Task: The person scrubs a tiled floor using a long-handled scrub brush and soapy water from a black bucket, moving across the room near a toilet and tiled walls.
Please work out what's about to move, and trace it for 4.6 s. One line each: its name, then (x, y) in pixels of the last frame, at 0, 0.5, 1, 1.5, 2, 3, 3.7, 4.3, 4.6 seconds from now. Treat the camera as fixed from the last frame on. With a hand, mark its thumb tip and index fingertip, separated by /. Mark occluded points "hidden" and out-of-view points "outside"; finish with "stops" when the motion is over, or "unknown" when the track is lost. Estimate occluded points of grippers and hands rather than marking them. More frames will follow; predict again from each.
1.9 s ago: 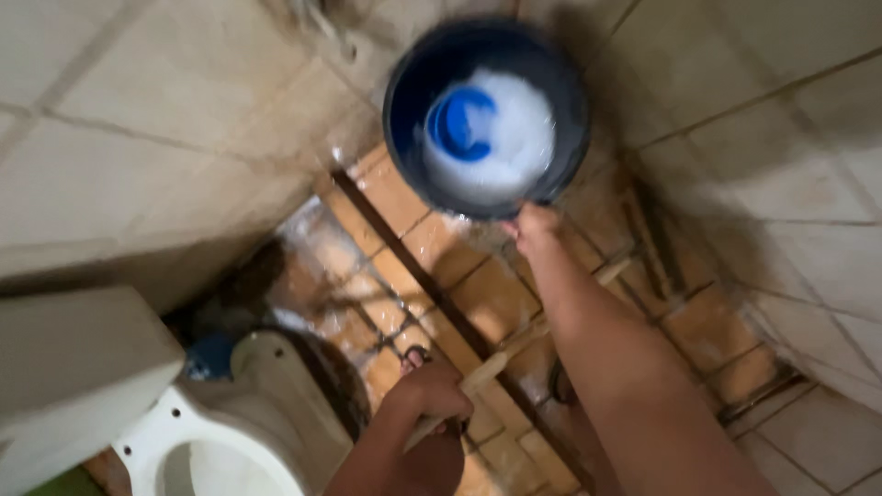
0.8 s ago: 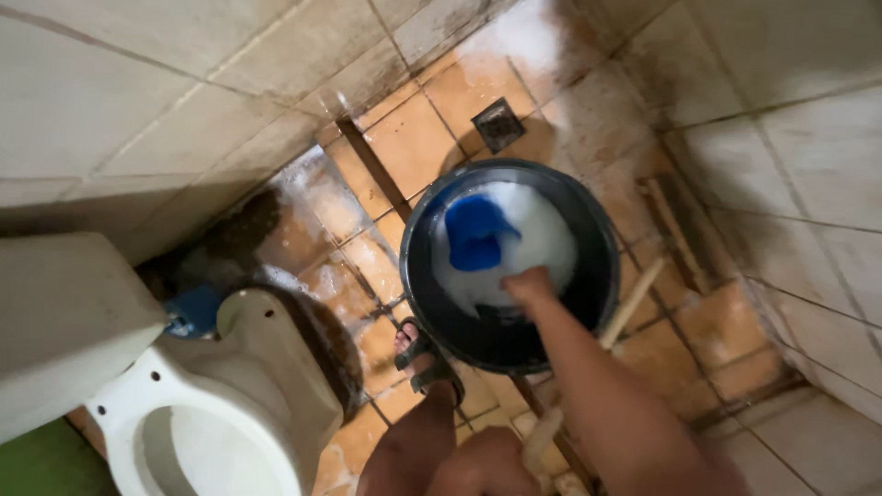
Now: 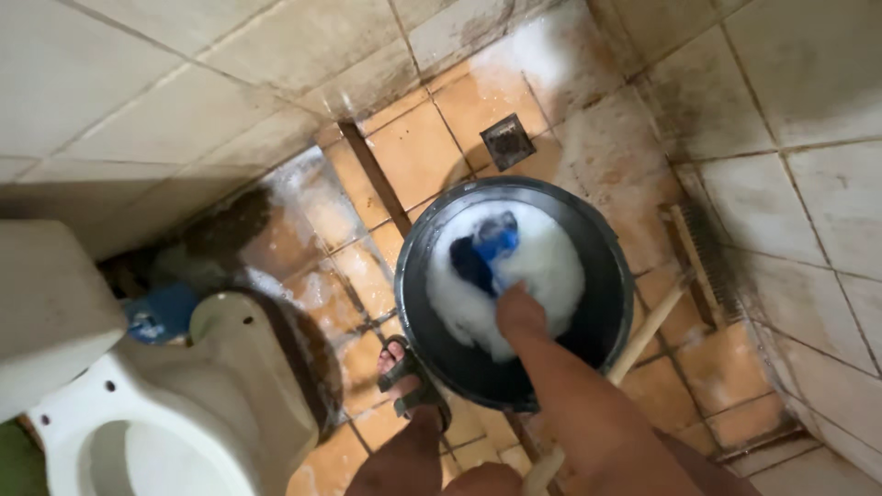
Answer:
blue plastic water dipper: (493, 245) (619, 234) outside (808, 96) (632, 160) (480, 224) stops
long-handled wooden scrub brush: (642, 338) (622, 420) (662, 426) (685, 422) (639, 461) (667, 402) outside (724, 176) (783, 210)
left hand: (516, 484)/(506, 461) outside/(531, 490) outside outside outside outside unknown
right hand: (503, 305)/(516, 300) (592, 270)/(579, 277) outside (748, 150)/(725, 148) (663, 287)/(655, 245) (595, 348)/(581, 366) (612, 259)/(613, 314) (522, 222)/(523, 242) (566, 203)/(565, 233)

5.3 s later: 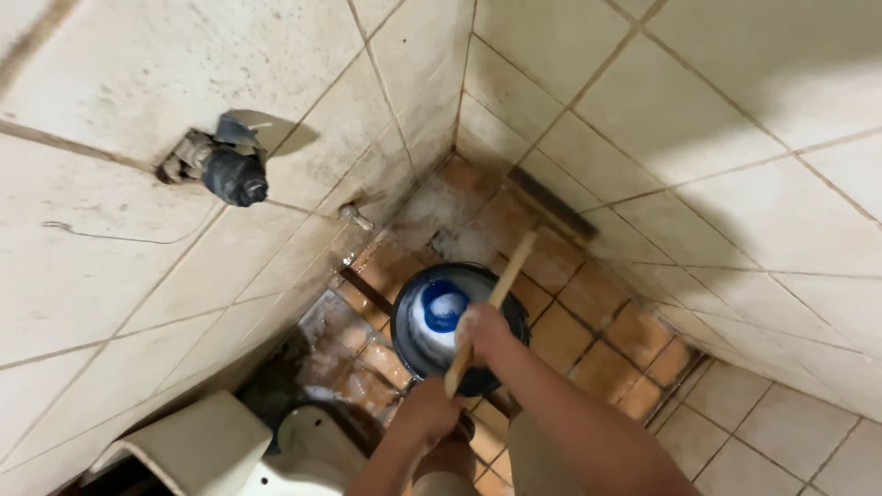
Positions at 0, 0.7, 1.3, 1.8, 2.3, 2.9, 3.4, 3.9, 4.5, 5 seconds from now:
long-handled wooden scrub brush: (504, 282) (502, 280) (505, 288) (487, 293) (494, 299) (519, 330) (515, 318) (511, 310) (523, 325) (498, 336)
left hand: (463, 392)/(452, 394) (433, 433)/(429, 417) (407, 467)/(399, 444) (386, 490)/(382, 461) (418, 467)/(415, 450) outside outside outside/(428, 488) outside outside
right hand: (469, 307)/(478, 320) (455, 326)/(467, 338) (455, 332)/(465, 345) (440, 323)/(454, 331) (463, 294)/(479, 298) (531, 230)/(556, 241) (531, 267)/(540, 260) (515, 275)/(527, 272) (521, 282)/(538, 280) (504, 298)/(524, 296)

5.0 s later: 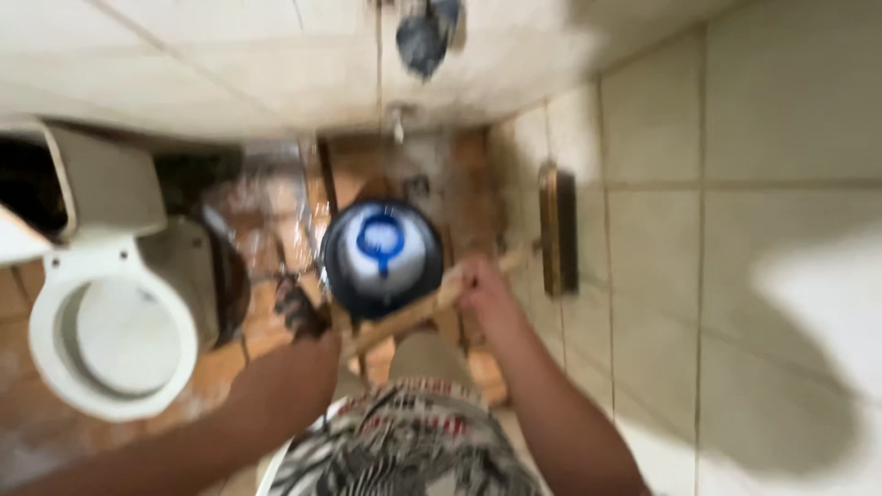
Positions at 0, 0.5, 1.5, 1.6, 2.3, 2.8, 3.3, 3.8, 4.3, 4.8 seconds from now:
long-handled wooden scrub brush: (448, 295) (499, 239) (472, 244) (469, 244) (459, 250) (447, 241) (444, 250) (443, 253) (455, 257) (444, 248)
left hand: (322, 370)/(322, 367) (453, 293)/(443, 298) (431, 295)/(416, 291) (424, 291)/(414, 290) (448, 296)/(451, 263) (415, 293)/(398, 268) (375, 313)/(365, 301) (339, 315)/(346, 293) (360, 303)/(361, 264) (328, 296)/(340, 281)
right hand: (462, 273)/(476, 282) (459, 257)/(470, 262) (446, 246)/(454, 252) (448, 241)/(451, 252) (435, 251)/(432, 262) (436, 232)/(435, 240) (417, 246)/(415, 251) (412, 260)/(413, 261) (418, 259)/(424, 261) (417, 243)/(419, 248)

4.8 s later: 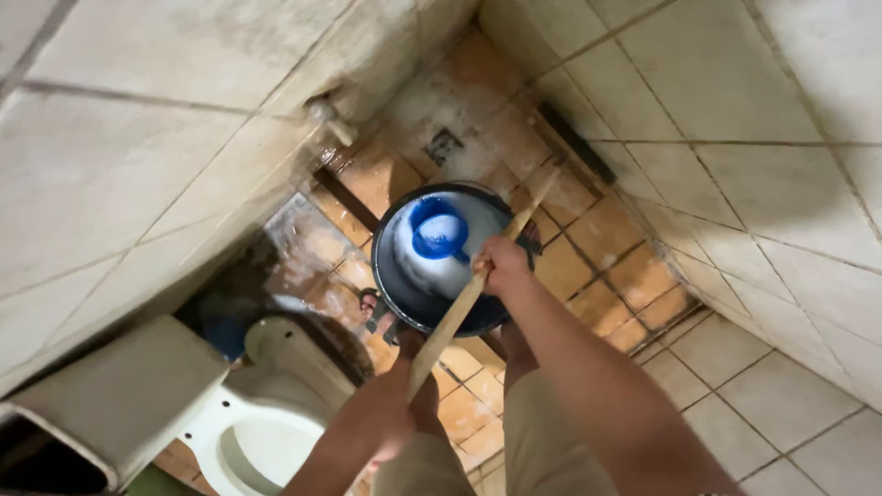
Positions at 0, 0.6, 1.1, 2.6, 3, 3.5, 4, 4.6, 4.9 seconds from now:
long-handled wooden scrub brush: (511, 231) (503, 220) (493, 208) (509, 218) (499, 190) (536, 214) (560, 228) (519, 214) (552, 221)
left hand: (395, 420)/(405, 376) (383, 413)/(384, 363) (381, 408)/(379, 367) (465, 366)/(455, 359) (509, 321)/(501, 318) (533, 355)/(529, 354) (549, 367)/(547, 377) (538, 315)/(536, 324) (545, 353)/(543, 347)
right hand: (482, 230)/(486, 234) (469, 219)/(479, 224) (468, 213)/(481, 218) (488, 234)/(495, 237) (482, 196)/(494, 204) (521, 253)/(533, 255) (547, 257)/(550, 262) (513, 216)/(521, 220) (532, 250)/(547, 257)

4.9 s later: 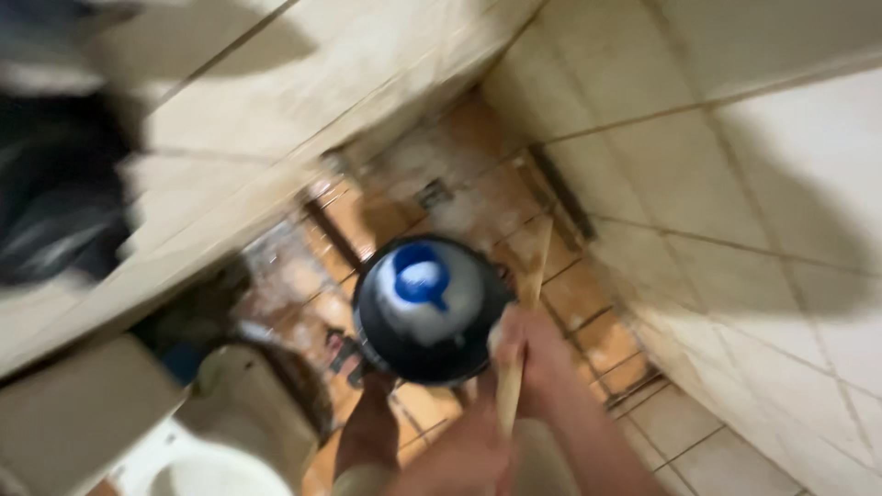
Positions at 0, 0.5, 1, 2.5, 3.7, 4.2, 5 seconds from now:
long-handled wooden scrub brush: (532, 289) (507, 310) (479, 291) (530, 317) (509, 317) (494, 298) (489, 294)
left hand: (520, 421)/(519, 415) (516, 394)/(510, 402) (500, 382)/(500, 388) outside/(531, 475) (517, 432)/(521, 434) (509, 405)/(513, 408) (509, 402)/(516, 407)
right hand: (509, 313)/(523, 321) (499, 295)/(510, 297) (485, 273)/(493, 281) (524, 347)/(540, 352) (531, 309)/(536, 322) (502, 291)/(512, 296) (493, 265)/(501, 270)

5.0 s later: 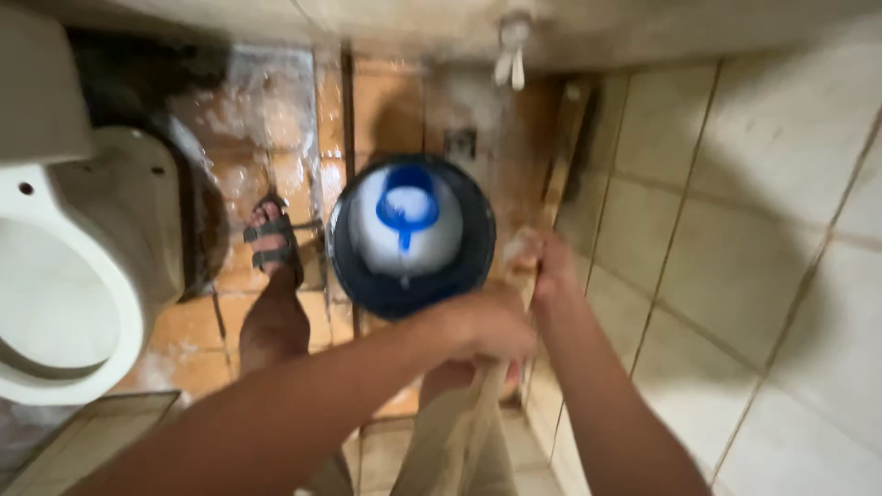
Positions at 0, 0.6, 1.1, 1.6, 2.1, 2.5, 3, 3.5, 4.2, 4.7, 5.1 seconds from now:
long-handled wooden scrub brush: (531, 255) (544, 292) (552, 312) (567, 292) (586, 284) (585, 278) (628, 326) (633, 374) (685, 447) (721, 438) (743, 443)
left hand: (521, 359)/(514, 365) (501, 471)/(480, 475) outside/(469, 472) (539, 395)/(532, 391) (583, 350)/(562, 370) (592, 370)/(570, 383) (595, 435)/(572, 448) (568, 459)/(547, 475) outside outside outside
right hand: (527, 232)/(536, 241) (525, 310)/(536, 318) (517, 320)/(530, 329) (550, 272)/(555, 286) (568, 274)/(568, 269) (558, 277)/(558, 278) (569, 324)/(574, 314) (591, 334)/(584, 353) (616, 419)/(621, 434) (642, 407)/(645, 435) (640, 410)/(643, 442)

